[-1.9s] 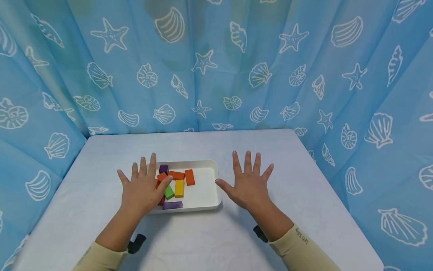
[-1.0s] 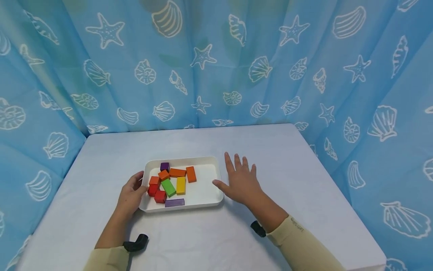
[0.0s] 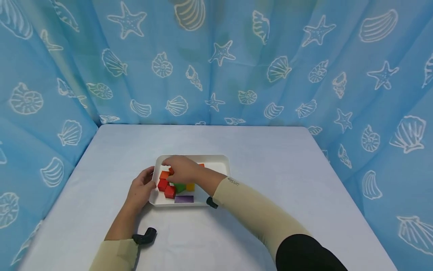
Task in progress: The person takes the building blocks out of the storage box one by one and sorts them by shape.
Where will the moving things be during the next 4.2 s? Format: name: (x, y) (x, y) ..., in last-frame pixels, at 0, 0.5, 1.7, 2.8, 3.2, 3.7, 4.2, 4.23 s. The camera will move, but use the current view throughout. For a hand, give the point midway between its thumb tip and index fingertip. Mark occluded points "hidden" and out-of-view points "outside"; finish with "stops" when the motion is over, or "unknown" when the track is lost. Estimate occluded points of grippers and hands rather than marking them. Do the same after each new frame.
orange cube block: (164, 175) (164, 177) (239, 163) stops
right hand: (171, 171) (170, 177) (240, 164) (237, 157) (207, 156) (178, 164) (178, 170) (178, 171)

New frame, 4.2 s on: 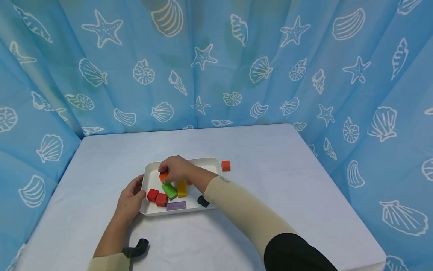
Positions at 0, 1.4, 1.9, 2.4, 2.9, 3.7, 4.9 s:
orange cube block: (164, 177) (225, 154) (237, 163) stops
right hand: (167, 176) (226, 156) (239, 163) (238, 165) (236, 162) (193, 163) (158, 192)

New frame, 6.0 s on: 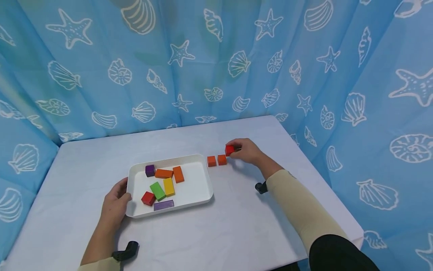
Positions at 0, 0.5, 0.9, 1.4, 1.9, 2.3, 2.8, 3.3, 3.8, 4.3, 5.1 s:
red cube block: (230, 151) (233, 157) stops
red cube block: (148, 198) (148, 198) (148, 198) (148, 198) (148, 198) (148, 198) (149, 198) (147, 199) (164, 179) (203, 157) (225, 152)
right hand: (231, 151) (234, 157) (234, 156) (224, 151) (193, 157) (159, 176) (154, 198) (153, 198) (168, 178) (206, 156) (227, 152)

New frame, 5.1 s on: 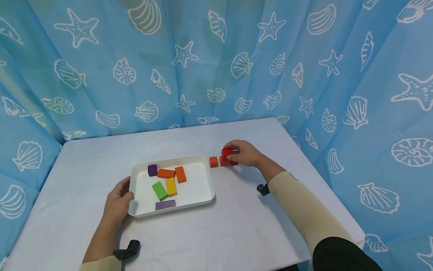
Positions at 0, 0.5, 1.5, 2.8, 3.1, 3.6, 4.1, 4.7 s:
red cube block: (227, 153) (240, 152) (244, 158) stops
right hand: (229, 152) (243, 151) (247, 157) (246, 157) (242, 153) (229, 151) (219, 149) (200, 147)

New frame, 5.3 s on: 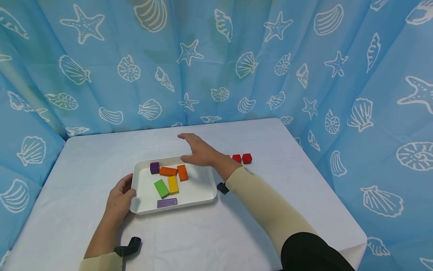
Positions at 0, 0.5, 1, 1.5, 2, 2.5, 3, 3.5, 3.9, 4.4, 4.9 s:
purple cube block: (155, 168) (155, 168) (155, 168) (153, 171) (151, 174) (152, 171) (154, 171) (156, 166) (170, 159) (202, 150) (229, 154)
right hand: (184, 147) (165, 154) (152, 170) (152, 172) (155, 174) (158, 174) (158, 173) (159, 168) (172, 161) (203, 152) (229, 153)

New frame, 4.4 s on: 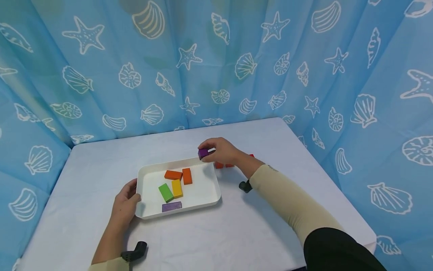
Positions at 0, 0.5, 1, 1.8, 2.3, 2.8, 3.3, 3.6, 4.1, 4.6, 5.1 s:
purple cube block: (204, 153) (231, 155) (251, 155) (260, 158) stops
right hand: (205, 154) (231, 155) (251, 154) (261, 158) (261, 157) (258, 153) (249, 152) (237, 151) (212, 155) (181, 179) (175, 203)

